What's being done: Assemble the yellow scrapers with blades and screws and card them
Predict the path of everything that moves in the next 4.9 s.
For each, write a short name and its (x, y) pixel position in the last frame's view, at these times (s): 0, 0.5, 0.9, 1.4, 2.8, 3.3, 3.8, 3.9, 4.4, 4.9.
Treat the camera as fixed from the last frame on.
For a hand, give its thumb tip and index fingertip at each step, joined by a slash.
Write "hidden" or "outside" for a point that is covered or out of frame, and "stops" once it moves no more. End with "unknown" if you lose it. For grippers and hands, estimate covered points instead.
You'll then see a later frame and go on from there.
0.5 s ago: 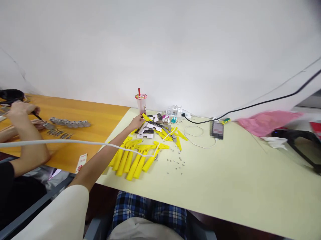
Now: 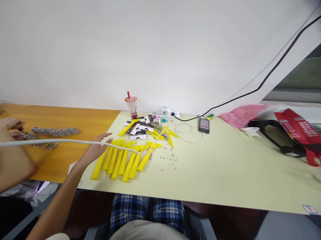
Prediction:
green and yellow screwdriver: hidden (236, 159) (219, 167) (215, 166) hidden (192, 150) (177, 143) stops
yellow scraper handle: (128, 127) (128, 127) (128, 127) (128, 127) (118, 164) (154, 186) (156, 174) (153, 172) (149, 156) (149, 137)
left hand: (113, 138)/(112, 134) (109, 158)/(109, 147) (95, 158)/(98, 153) (95, 155)/(97, 152) (125, 166)/(120, 145) (158, 170)/(166, 171) (161, 160)/(164, 160) (158, 158)/(161, 157) (152, 145)/(144, 136) (153, 127)/(149, 122)

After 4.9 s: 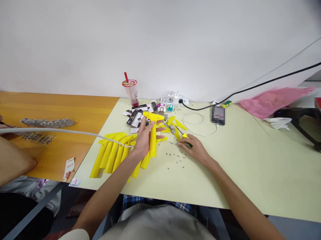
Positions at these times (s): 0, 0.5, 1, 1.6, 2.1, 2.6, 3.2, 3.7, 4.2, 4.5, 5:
green and yellow screwdriver: (185, 138) (183, 136) (193, 133) (185, 138) (180, 120) (171, 118) (182, 113) (182, 108) (180, 108) (179, 111) (181, 112)
yellow scraper handle: (153, 133) (150, 140) (160, 158) (156, 155) (156, 156) (155, 156) (158, 136) (165, 135) (168, 140) (168, 140) (164, 137)
yellow scraper cover plate: hidden hidden hidden hidden hidden hidden (176, 120) (180, 122) (170, 119) (169, 120) (163, 121)
left hand: (157, 121)/(152, 113) (156, 128)/(155, 121) (167, 145)/(166, 141) (161, 141)/(159, 138) (159, 143)/(156, 139) (158, 142)/(154, 138) (160, 125)/(155, 125) (166, 123)/(161, 121) (171, 127)/(169, 124) (171, 126)/(168, 123) (166, 123)/(160, 122)
right hand: (179, 143)/(179, 143) (178, 142)/(179, 144) (185, 136)/(186, 138) (179, 140)/(178, 143) (180, 125)/(173, 124) (172, 123)/(166, 124) (182, 122)/(183, 123) (177, 118)/(182, 120) (171, 114)/(172, 108) (170, 114)/(174, 118) (172, 115)/(172, 119)

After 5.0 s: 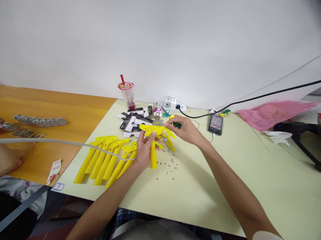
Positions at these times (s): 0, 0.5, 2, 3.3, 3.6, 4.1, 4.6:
green and yellow screwdriver: (174, 121) (168, 122) (181, 118) (174, 128) stops
yellow scraper handle: (153, 147) (149, 145) (157, 151) (155, 152) stops
yellow scraper cover plate: (154, 129) (147, 126) (163, 135) stops
metal scraper blade: hidden hidden (164, 119) (160, 131) stops
left hand: (157, 132)/(152, 130) (150, 130)/(144, 130) (164, 137)/(160, 133) (162, 134)/(160, 137) (162, 134)/(161, 138) (163, 135)/(161, 139) (165, 136)/(164, 140)
right hand: (164, 124)/(164, 128) (166, 130)/(163, 128) (172, 125)/(173, 126) (167, 133)/(169, 137) (165, 137)/(169, 139) stops

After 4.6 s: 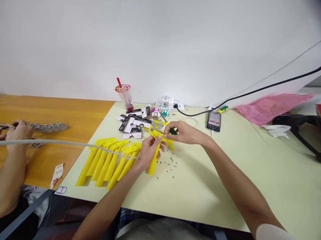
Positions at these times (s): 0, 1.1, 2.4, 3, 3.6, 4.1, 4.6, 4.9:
green and yellow screwdriver: (170, 128) (171, 128) (173, 128) (172, 129) (173, 130) (171, 130) (175, 130) (193, 153)
yellow scraper handle: (154, 153) (158, 154) (157, 154) (157, 154) (157, 154) (157, 155) (156, 152) (146, 165)
yellow scraper cover plate: (159, 136) (161, 136) (161, 136) (161, 137) (161, 137) (161, 136) (159, 134) (149, 144)
left hand: (162, 135)/(162, 139) (162, 136)/(165, 139) (163, 136)/(162, 142) (163, 136)/(163, 141) (162, 136)/(163, 141) (163, 137)/(163, 141) (162, 137)/(161, 137) (150, 147)/(151, 150)
right hand: (165, 136)/(166, 138) (164, 135)/(168, 136) (164, 135)/(167, 137) (164, 135)/(168, 138) (163, 135)/(167, 138) (163, 135)/(168, 138) (171, 130)/(170, 132) (193, 152)/(194, 142)

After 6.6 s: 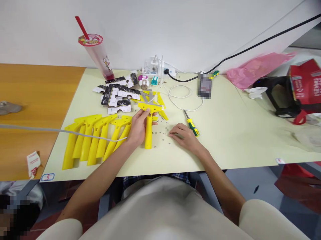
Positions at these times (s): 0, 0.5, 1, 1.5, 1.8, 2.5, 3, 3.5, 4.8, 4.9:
yellow scraper handle: (149, 126) (149, 126) (150, 126) (150, 127) (150, 126) (149, 126) (149, 129) (150, 132) (153, 131) (153, 133)
yellow scraper cover plate: (150, 107) (151, 108) (152, 108) (151, 108) (152, 108) (150, 107) (149, 109) (147, 108) (158, 112) (158, 114)
small metal screws: hidden (184, 129) (182, 130) (179, 132) (177, 133) (169, 122) (163, 115) hidden (170, 104) (174, 106)
left hand: (151, 108)/(152, 109) (153, 109)/(153, 108) (154, 109)/(154, 109) (154, 110)/(154, 110) (154, 110)/(154, 110) (152, 109)/(152, 110) (154, 110)/(154, 111) (157, 111)/(157, 110) (161, 113)/(160, 113) (162, 114)/(162, 114)
right hand: (170, 135)/(170, 136) (185, 120)/(185, 126) (168, 143)/(172, 142) (173, 130)/(176, 136) (176, 127)/(178, 131) (154, 148)/(154, 148) (159, 116)/(161, 117) (150, 108)/(150, 111) (168, 103)/(163, 101) (170, 104)/(166, 103)

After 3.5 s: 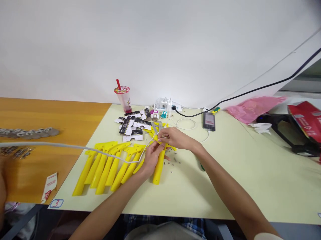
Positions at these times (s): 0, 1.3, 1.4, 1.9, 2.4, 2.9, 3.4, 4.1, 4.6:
yellow scraper cover plate: (158, 139) (168, 143) (168, 145) (168, 144) (167, 144) (167, 144) (167, 144) (166, 144) (164, 143)
right hand: (161, 139)/(161, 142) (176, 136)/(172, 133) (178, 136)/(175, 135) (182, 135)/(179, 135) (180, 136)/(179, 136) (182, 136)/(180, 137) (181, 136)/(180, 142) (172, 144)/(170, 144) (171, 147)/(168, 145)

